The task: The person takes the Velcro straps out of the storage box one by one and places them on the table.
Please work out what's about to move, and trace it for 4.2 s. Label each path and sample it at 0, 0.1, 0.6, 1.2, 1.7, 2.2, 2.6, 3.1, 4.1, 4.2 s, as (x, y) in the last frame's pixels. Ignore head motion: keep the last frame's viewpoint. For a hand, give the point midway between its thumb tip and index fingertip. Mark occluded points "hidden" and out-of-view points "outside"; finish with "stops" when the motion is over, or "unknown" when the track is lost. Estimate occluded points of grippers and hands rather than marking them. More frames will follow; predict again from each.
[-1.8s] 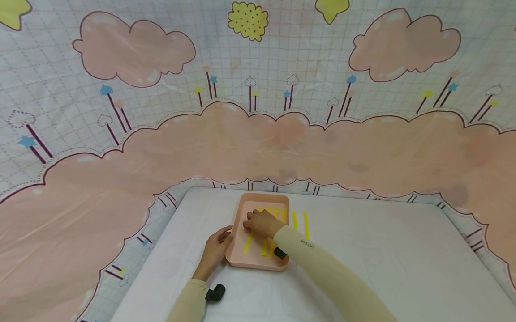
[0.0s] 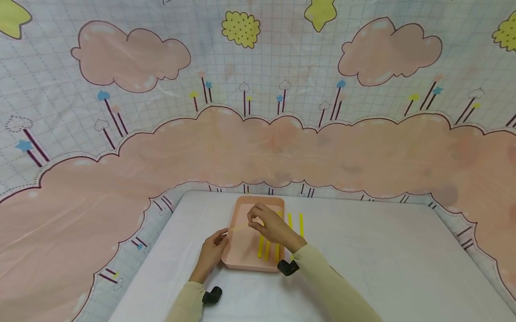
yellow Velcro strap: (248, 226) (248, 225) (253, 222) (261, 220) (269, 223) (277, 225) (283, 225) (293, 226) (307, 235) (310, 235)
right hand: (244, 224) (245, 224) (250, 223) (255, 217) (264, 217) (273, 218) (279, 217) (288, 218) (303, 227) (306, 227)

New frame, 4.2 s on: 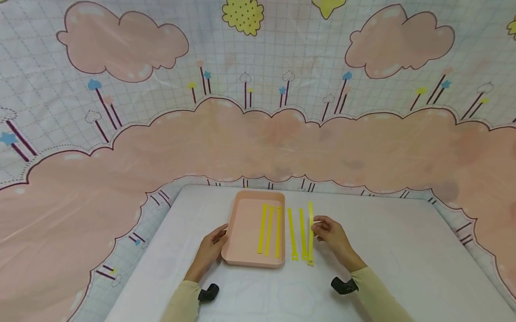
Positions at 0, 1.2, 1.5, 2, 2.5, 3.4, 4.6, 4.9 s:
right hand: (307, 223) (311, 225) (310, 225) (311, 224) (311, 224) (297, 221) (269, 221) (265, 222)

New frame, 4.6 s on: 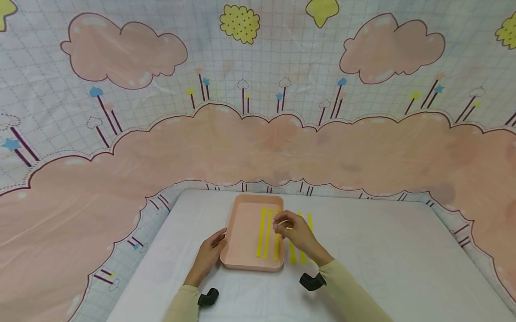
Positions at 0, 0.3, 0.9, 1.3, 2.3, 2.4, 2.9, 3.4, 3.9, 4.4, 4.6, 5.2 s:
right hand: (267, 224) (263, 225) (254, 228) (253, 230) (253, 233) (253, 233) (252, 232) (249, 234) (247, 235) (247, 228) (249, 225) (252, 222)

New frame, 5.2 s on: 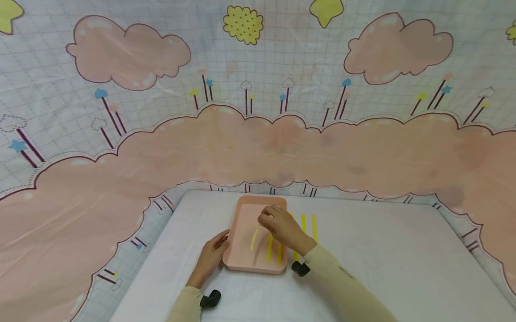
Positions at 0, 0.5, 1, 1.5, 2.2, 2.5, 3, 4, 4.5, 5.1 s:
yellow Velcro strap: (259, 226) (264, 221) (270, 218) (275, 217) (286, 220) (292, 223) (304, 225) (325, 231) stops
right hand: (255, 224) (259, 221) (264, 217) (269, 214) (281, 215) (287, 217) (299, 220) (321, 226) stops

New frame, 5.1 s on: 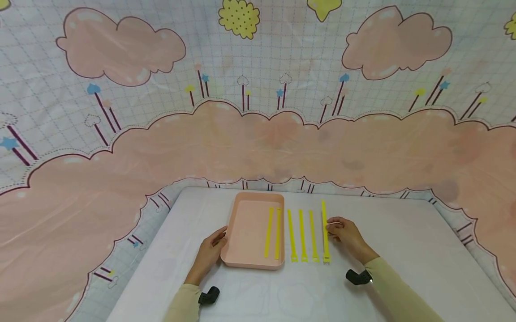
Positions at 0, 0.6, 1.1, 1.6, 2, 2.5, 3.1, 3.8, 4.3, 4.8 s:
right hand: (321, 225) (320, 228) (320, 230) (321, 232) (316, 235) (304, 239) (294, 243) (280, 240) (273, 233) (266, 233)

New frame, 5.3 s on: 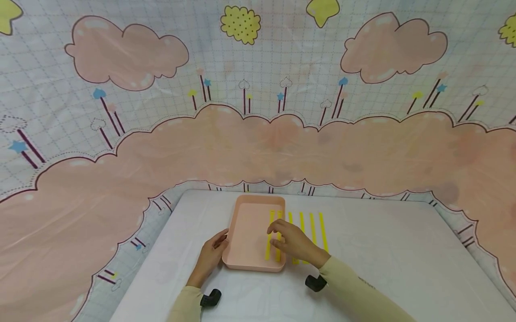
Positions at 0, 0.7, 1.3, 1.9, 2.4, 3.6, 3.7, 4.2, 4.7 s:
yellow Velcro strap: (269, 235) (269, 235) (269, 236) (269, 237) (268, 238) (266, 239) (265, 240) (255, 236) (254, 232)
right hand: (264, 238) (264, 238) (265, 238) (263, 241) (263, 240) (258, 237) (256, 237) (251, 234) (250, 232)

